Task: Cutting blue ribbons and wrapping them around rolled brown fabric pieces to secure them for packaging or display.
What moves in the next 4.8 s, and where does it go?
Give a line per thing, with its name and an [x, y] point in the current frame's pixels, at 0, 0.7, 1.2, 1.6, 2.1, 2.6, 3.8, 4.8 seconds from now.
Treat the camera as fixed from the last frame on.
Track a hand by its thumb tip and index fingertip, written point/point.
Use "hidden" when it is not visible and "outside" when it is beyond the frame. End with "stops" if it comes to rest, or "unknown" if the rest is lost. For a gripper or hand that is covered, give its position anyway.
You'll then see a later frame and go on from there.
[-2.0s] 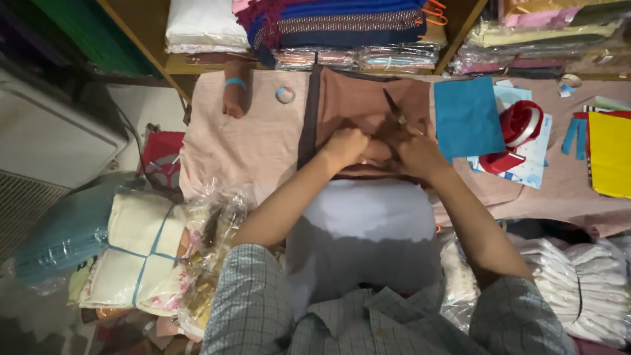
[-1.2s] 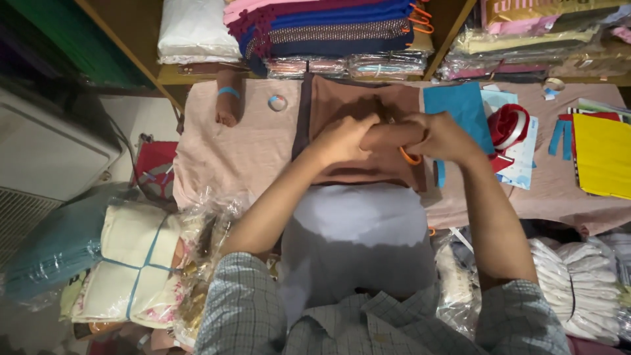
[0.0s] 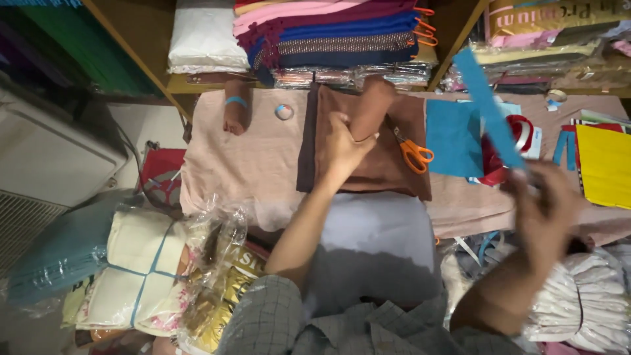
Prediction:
rolled brown fabric: [371, 108] [368, 118] [371, 121] [370, 119] [375, 131] [380, 135] [381, 155] [384, 136]
blue ribbon strip: [487, 106] [369, 137] [375, 143] [374, 142] [376, 143] [379, 142] [377, 156] [380, 147]
left hand: [375, 135]/[345, 123] [362, 146]/[334, 114] [368, 142]/[354, 119] [361, 146]/[349, 113] [377, 153]/[362, 133] [388, 143]/[377, 132] [360, 141]/[382, 179] [387, 148]/[383, 141]
right hand: [514, 172]/[516, 167] [391, 153]/[395, 162] [393, 155]/[395, 163] [392, 155]/[395, 165] [398, 148]/[399, 149] [396, 144]/[398, 144] [378, 163]/[380, 157] [395, 149]/[401, 144]

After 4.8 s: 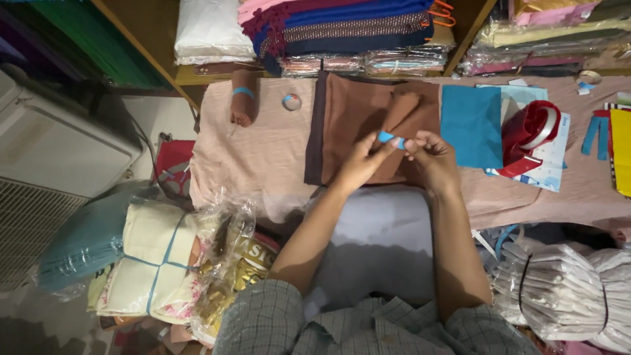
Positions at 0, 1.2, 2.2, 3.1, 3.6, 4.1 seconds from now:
rolled brown fabric: [394, 128] [462, 135] [459, 145] [457, 143] [457, 138] [466, 136]
blue ribbon strip: [391, 139] [468, 132] [460, 147] stops
red tape dispenser: [529, 137] [529, 137] [549, 130] [552, 123] stops
left hand: [398, 141]/[394, 133] [486, 127]/[470, 136] [470, 147]/[463, 154] [467, 143]/[461, 151] [471, 138]/[462, 142] [480, 144]/[467, 148]
right hand: [407, 141]/[414, 135] [527, 152]/[560, 145] [525, 153]/[533, 164] [528, 169]/[526, 178] [516, 163]/[515, 163] [480, 154]/[479, 149]

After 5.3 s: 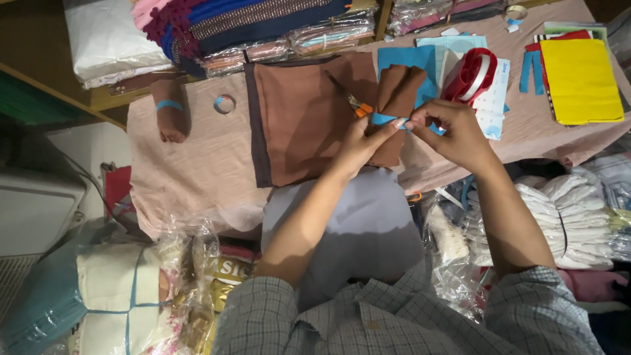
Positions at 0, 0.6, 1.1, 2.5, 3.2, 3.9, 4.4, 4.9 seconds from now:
rolled brown fabric: [394, 111] [390, 110] [382, 109] [359, 101] [358, 104] [360, 103] [366, 108] [370, 107]
blue ribbon strip: [390, 120] [391, 116] [382, 115] [361, 106] [360, 107] [361, 109] [365, 114] [371, 111]
left hand: [407, 121]/[396, 125] [411, 110]/[401, 119] [406, 105]/[392, 108] [372, 96]/[368, 101] [376, 95]/[372, 103] [383, 98]/[376, 102] [395, 104]/[383, 104] [386, 104]/[379, 112]
right hand: [408, 126]/[411, 124] [412, 114]/[417, 111] [407, 123]/[411, 117] [426, 109]/[385, 84] [406, 126]/[423, 91] [406, 126]/[434, 95] [395, 105]/[397, 93] [399, 100]/[401, 102]

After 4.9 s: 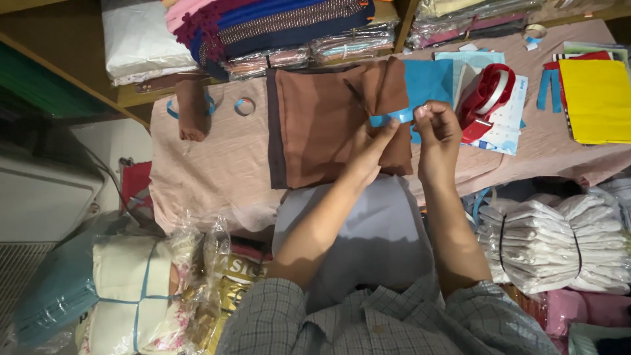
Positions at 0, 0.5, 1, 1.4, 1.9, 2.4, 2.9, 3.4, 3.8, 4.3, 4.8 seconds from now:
rolled brown fabric: [390, 113] [392, 116] [393, 119] [387, 120] [386, 120] [378, 114] [377, 115] [375, 115] [370, 112] [374, 117] [374, 116]
blue ribbon strip: [391, 117] [393, 119] [394, 127] [390, 127] [388, 128] [378, 116] [380, 120] [379, 118] [372, 116] [380, 120] [377, 119]
left hand: [407, 112]/[399, 119] [399, 106]/[399, 123] [409, 119]/[402, 137] [422, 124]/[405, 125] [418, 112]/[400, 119] [389, 114]/[394, 117] [399, 114]/[388, 114] [401, 99]/[391, 107] [372, 114]/[404, 106] [403, 102]/[392, 109] [409, 107]/[390, 102]
right hand: [419, 109]/[421, 111] [423, 106]/[423, 107] [422, 117]/[419, 120] [415, 119]/[415, 122] [418, 117]/[417, 102] [438, 111]/[441, 112] [404, 115]/[404, 121] [427, 122]/[424, 121] [418, 115]/[408, 120] [403, 120]/[403, 122] [409, 109]/[424, 104]

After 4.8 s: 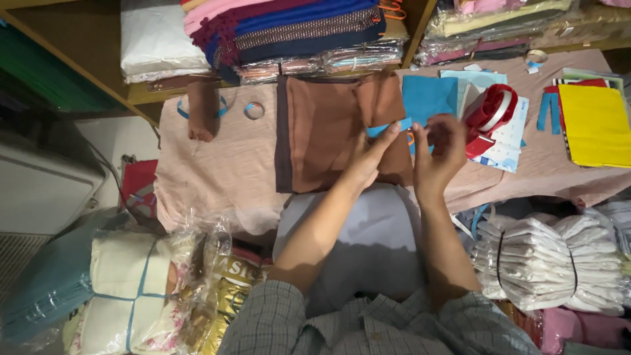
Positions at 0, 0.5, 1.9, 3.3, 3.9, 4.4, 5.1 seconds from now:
rolled brown fabric: [385, 124] [390, 125] [376, 116] [386, 121] [386, 119] [385, 120] [380, 121]
left hand: [421, 117]/[401, 112] [421, 117]/[407, 114] [395, 113]/[400, 116] [402, 115]/[403, 113] [404, 117]/[407, 115] [404, 115]/[408, 113] [392, 117]/[402, 123]
right hand: [419, 120]/[434, 116] [423, 118]/[421, 120] [453, 93]/[446, 94] [477, 135]/[487, 132] [477, 134]/[484, 138] [518, 138]/[504, 146] [512, 144]/[554, 135]

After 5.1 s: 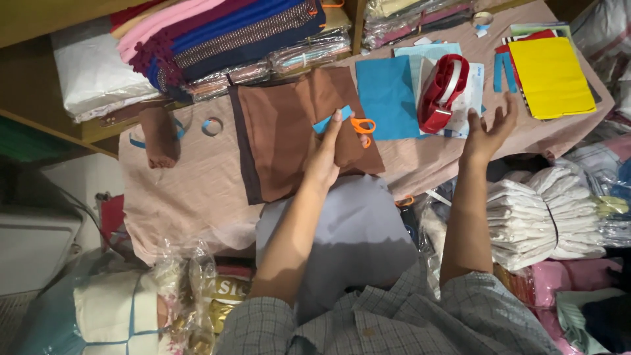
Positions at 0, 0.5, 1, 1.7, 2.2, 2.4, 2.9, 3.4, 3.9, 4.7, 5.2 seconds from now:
rolled brown fabric: [329, 117] [327, 117] [326, 118] [329, 117] [328, 116] [328, 116] [328, 117] [333, 120] [343, 125] [344, 123] [341, 131]
blue ribbon strip: [332, 119] [331, 119] [329, 119] [331, 118] [331, 118] [332, 119] [332, 119] [334, 122] [345, 132] [346, 129] [345, 138]
left hand: [338, 112]/[353, 115] [344, 112]/[352, 107] [344, 110]/[350, 107] [345, 111]/[352, 107] [344, 112]/[352, 109] [342, 110]/[352, 107] [345, 108]/[353, 104] [349, 111]/[359, 110] [372, 128]/[365, 125] [364, 135]/[358, 125] [362, 132]/[359, 141]
right hand: [472, 112]/[508, 96] [476, 103]/[501, 97] [438, 105]/[447, 102] [433, 108]/[444, 119] [433, 120]/[429, 130] [436, 121]/[439, 129] [439, 125]/[446, 124] [423, 128]/[428, 124] [392, 124]/[388, 117] [368, 123]/[380, 97] [368, 128]/[383, 101]

